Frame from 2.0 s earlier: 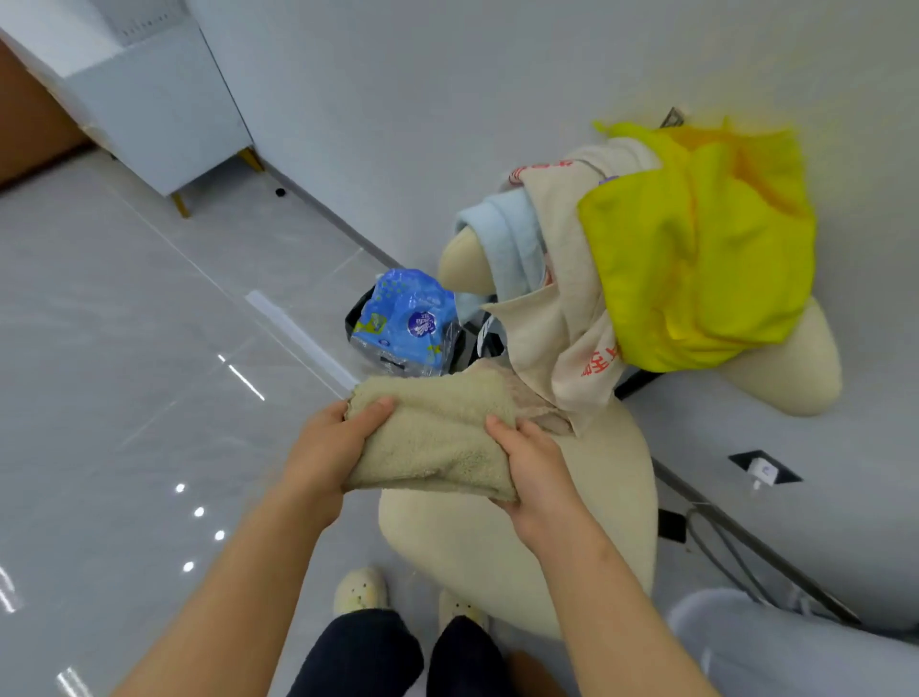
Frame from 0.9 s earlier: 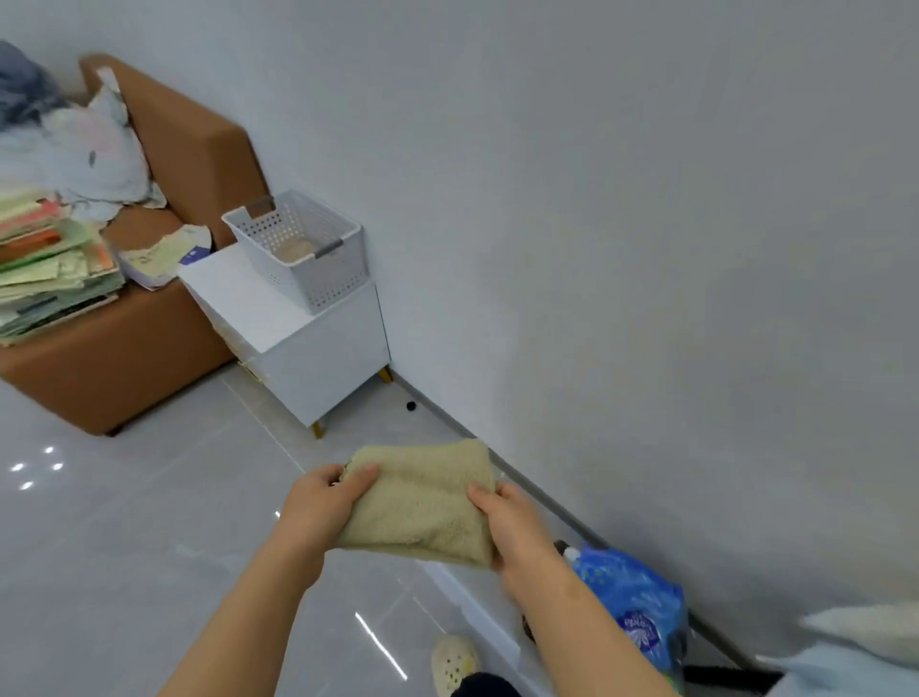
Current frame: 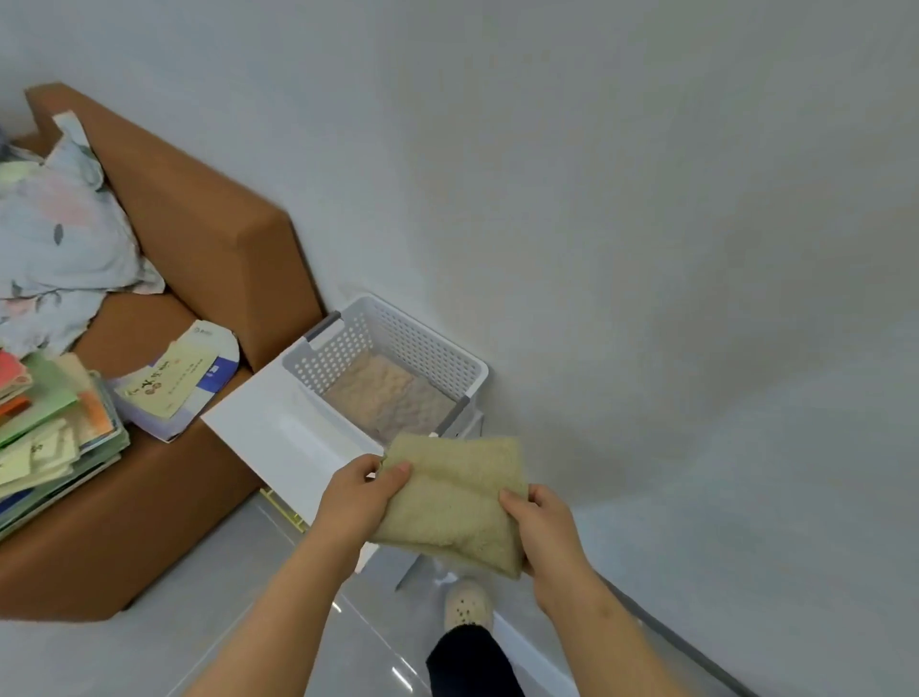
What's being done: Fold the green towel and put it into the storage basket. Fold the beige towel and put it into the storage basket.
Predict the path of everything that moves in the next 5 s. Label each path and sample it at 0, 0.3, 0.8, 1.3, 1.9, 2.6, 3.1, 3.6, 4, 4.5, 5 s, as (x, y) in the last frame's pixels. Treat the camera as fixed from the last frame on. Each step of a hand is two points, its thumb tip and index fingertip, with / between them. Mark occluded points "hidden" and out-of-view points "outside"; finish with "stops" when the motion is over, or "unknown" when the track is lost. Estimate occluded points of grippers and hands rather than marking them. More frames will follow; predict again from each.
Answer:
green towel: (452, 500) (419, 392) (374, 363) (367, 372) (372, 378) (362, 381) (362, 381) hidden hidden hidden hidden
left hand: (407, 456)/(405, 473) (381, 364)/(372, 370) (346, 346)/(347, 347) (335, 356)/(345, 354) (348, 399)/(379, 384) (430, 342)/(438, 336) (492, 526)/(509, 513) outside unknown
right hand: (501, 491)/(497, 492) (458, 393)/(454, 398) (403, 390)/(405, 384) (385, 402)/(383, 395) (397, 412)/(409, 412) (466, 361)/(466, 355) (528, 585)/(539, 571) outside unknown

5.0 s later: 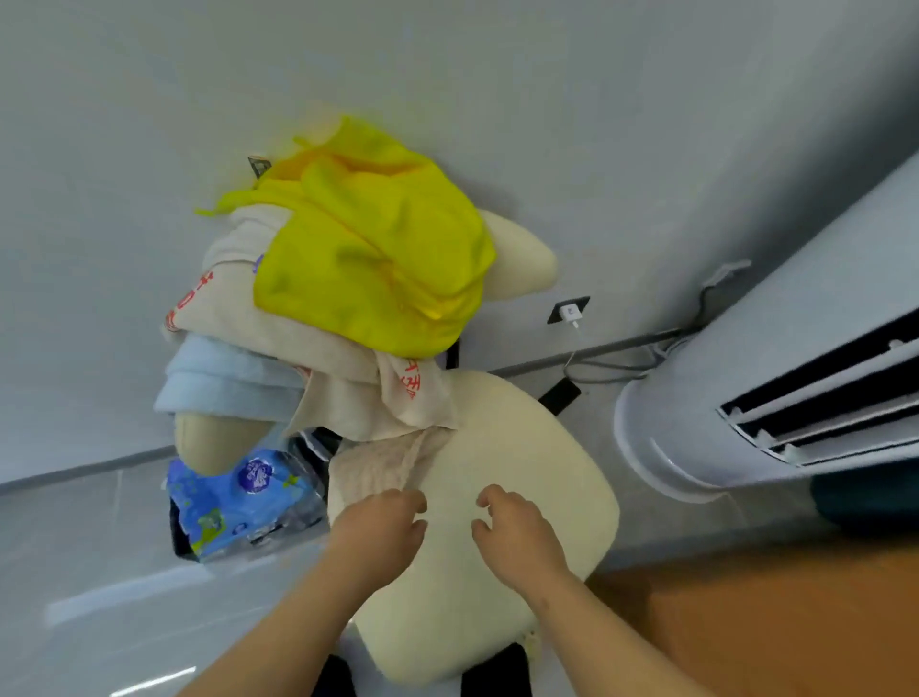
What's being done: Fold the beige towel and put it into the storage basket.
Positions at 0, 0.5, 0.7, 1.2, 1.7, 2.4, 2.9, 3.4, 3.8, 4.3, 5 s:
beige textured towel: (379, 467) (379, 467) (379, 467) (379, 467) (379, 467) (473, 505) (505, 533) (525, 523) (516, 531) (477, 527) (495, 525)
left hand: (426, 507)/(426, 492) (451, 514)/(444, 499) (460, 534)/(450, 513) (505, 577)/(487, 558) (454, 547)/(446, 528) (491, 551)/(489, 554) (515, 579)/(517, 583) (475, 559)/(478, 567) (491, 559)/(491, 578) (479, 568)/(461, 549) (490, 567)/(462, 550)
right hand: (477, 509)/(477, 488) (504, 500)/(494, 486) (508, 506)/(498, 490) (545, 549)/(528, 536) (530, 506)/(526, 505) (532, 516)/(523, 503) (536, 517)/(519, 504) (548, 491)/(561, 486) (534, 504)/(528, 483) (512, 538)/(496, 525) (548, 509)/(548, 477)

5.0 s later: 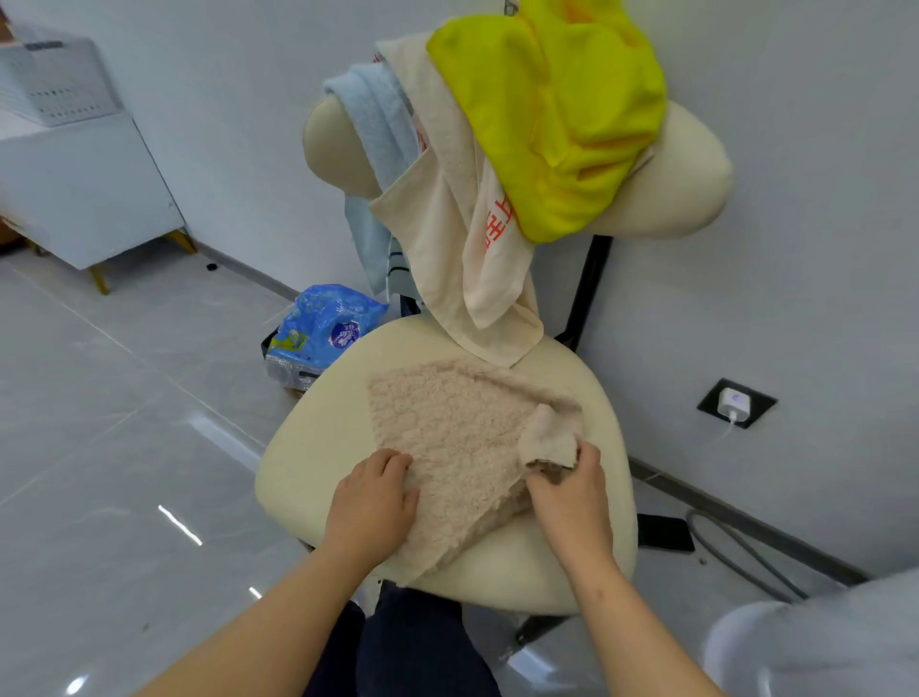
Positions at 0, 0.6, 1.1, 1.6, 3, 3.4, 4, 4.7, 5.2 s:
beige textured towel: (459, 448) (482, 442) (464, 465) (467, 475) (467, 458) (474, 446) (476, 442) (470, 473) (476, 446)
left hand: (417, 474)/(410, 441) (414, 462)/(438, 455) (427, 452)/(415, 457) (448, 452)/(442, 406) (405, 556)/(417, 540) (354, 541)/(382, 516) (373, 440)/(373, 438) (366, 400)/(360, 411) (374, 377)/(373, 390)
right hand: (524, 458)/(554, 436) (583, 470)/(597, 439) (508, 476)/(493, 459) (495, 447)/(504, 411) (509, 558)/(492, 550) (561, 537)/(535, 497) (573, 471)/(572, 483) (575, 430)/(573, 439) (574, 404)/(574, 417)

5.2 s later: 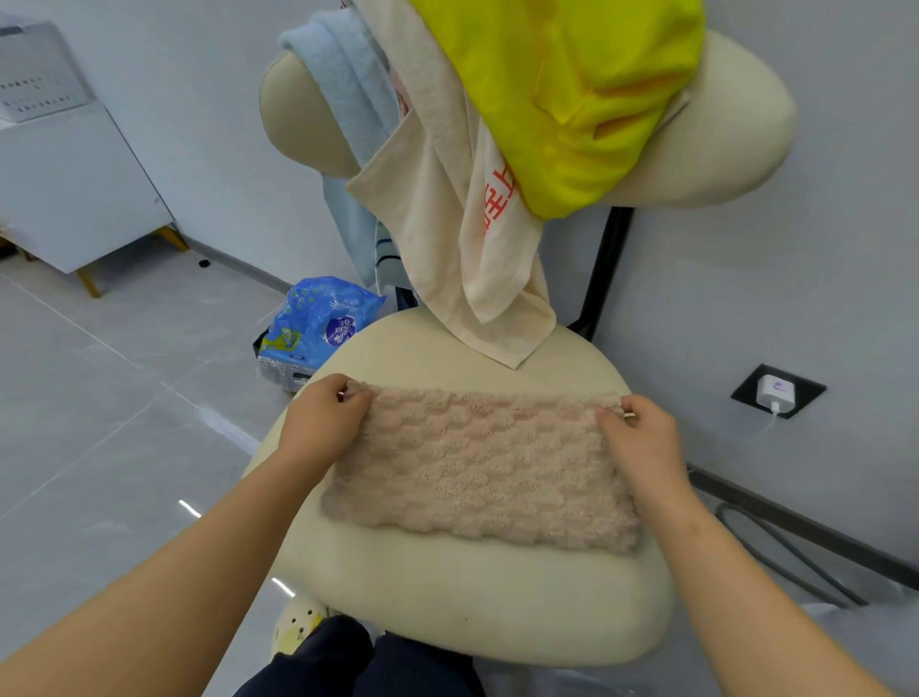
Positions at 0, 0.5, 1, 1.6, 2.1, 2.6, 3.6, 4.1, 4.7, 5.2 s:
beige textured towel: (482, 466) (482, 471) (479, 471) (475, 474) (477, 476) (483, 480) (488, 479) (479, 491) (452, 478) (449, 485)
left hand: (362, 386)/(361, 401) (374, 396)/(361, 391) (377, 394)/(364, 398) (368, 400)/(370, 403) (379, 392)/(359, 374) (355, 485)/(353, 455) (510, 515)/(496, 463) (422, 463)/(437, 456) (408, 456)/(430, 440) (432, 462)/(424, 420)
right hand: (597, 409)/(597, 424) (588, 418)/(593, 419) (581, 419)/(584, 425) (581, 416)/(579, 436) (577, 428)/(592, 415) (604, 503)/(617, 520) (611, 504)/(627, 518) (529, 404)/(541, 415) (489, 487)/(483, 467) (459, 465)/(471, 416)

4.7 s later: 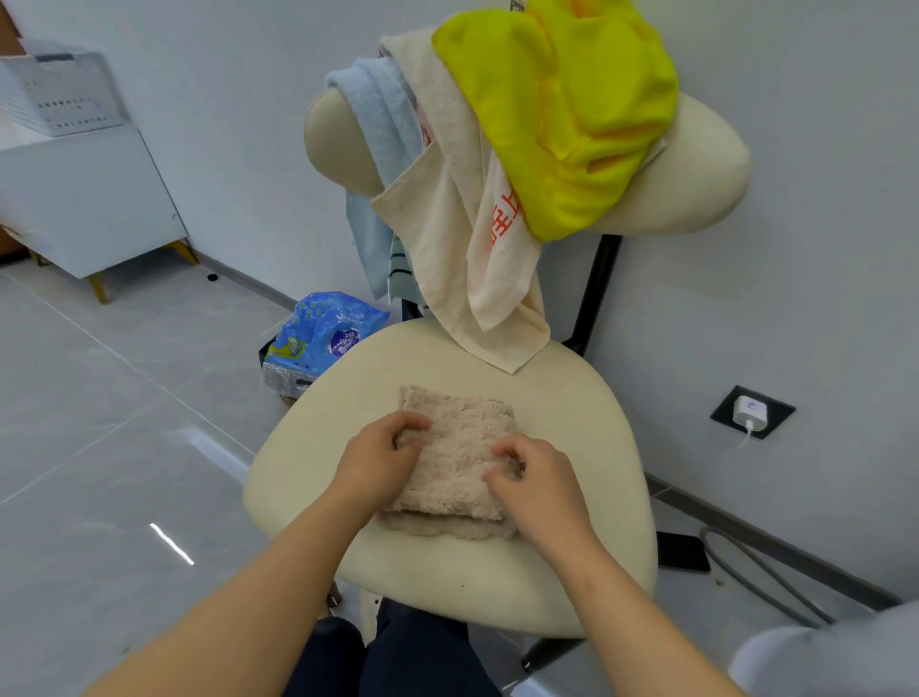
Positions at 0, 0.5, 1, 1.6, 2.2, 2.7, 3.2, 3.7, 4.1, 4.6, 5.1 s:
beige textured towel: (454, 460) (450, 470) (451, 471) (463, 516) (459, 532) (398, 405) (291, 113) (42, 35) outside outside outside
left hand: (415, 439)/(435, 426) (436, 444)/(428, 413) (439, 455)/(432, 418) (432, 513)/(387, 473) (452, 518)/(424, 518) (364, 381)/(366, 388) (231, 68)/(244, 105) outside/(1, 32) outside outside outside
right hand: (488, 468)/(483, 451) (460, 451)/(472, 410) (463, 459)/(478, 418) (490, 523)/(516, 477) (497, 515)/(498, 510) (430, 384)/(436, 383) (345, 86)/(351, 91) (91, 16)/(108, 25) outside outside outside

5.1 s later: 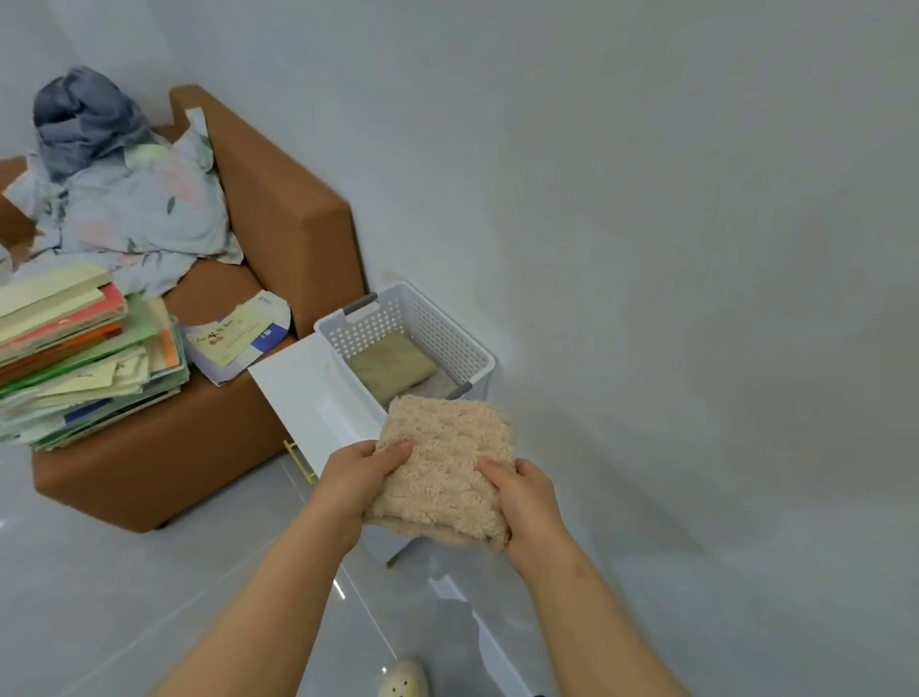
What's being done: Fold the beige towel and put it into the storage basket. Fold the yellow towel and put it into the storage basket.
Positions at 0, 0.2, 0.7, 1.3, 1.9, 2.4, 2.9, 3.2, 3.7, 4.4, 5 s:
beige textured towel: (442, 469) (431, 406) (417, 354) (414, 390) (427, 402) (426, 415) (422, 392) (411, 369) (411, 369) hidden hidden
left hand: (411, 437)/(410, 448) (405, 373)/(400, 380) (394, 327)/(394, 332) (407, 368)/(410, 374) (410, 385)/(416, 387) (409, 397)/(436, 381) (420, 373)/(432, 364) (432, 330)/(450, 325) (546, 446)/(590, 443) outside unknown
right hand: (476, 464)/(481, 462) (458, 402)/(462, 402) (443, 344)/(443, 346) (435, 385)/(435, 391) (433, 397)/(456, 396) (428, 409)/(460, 400) (436, 368)/(454, 367) (457, 353)/(476, 346) (544, 526)/(588, 530) unknown

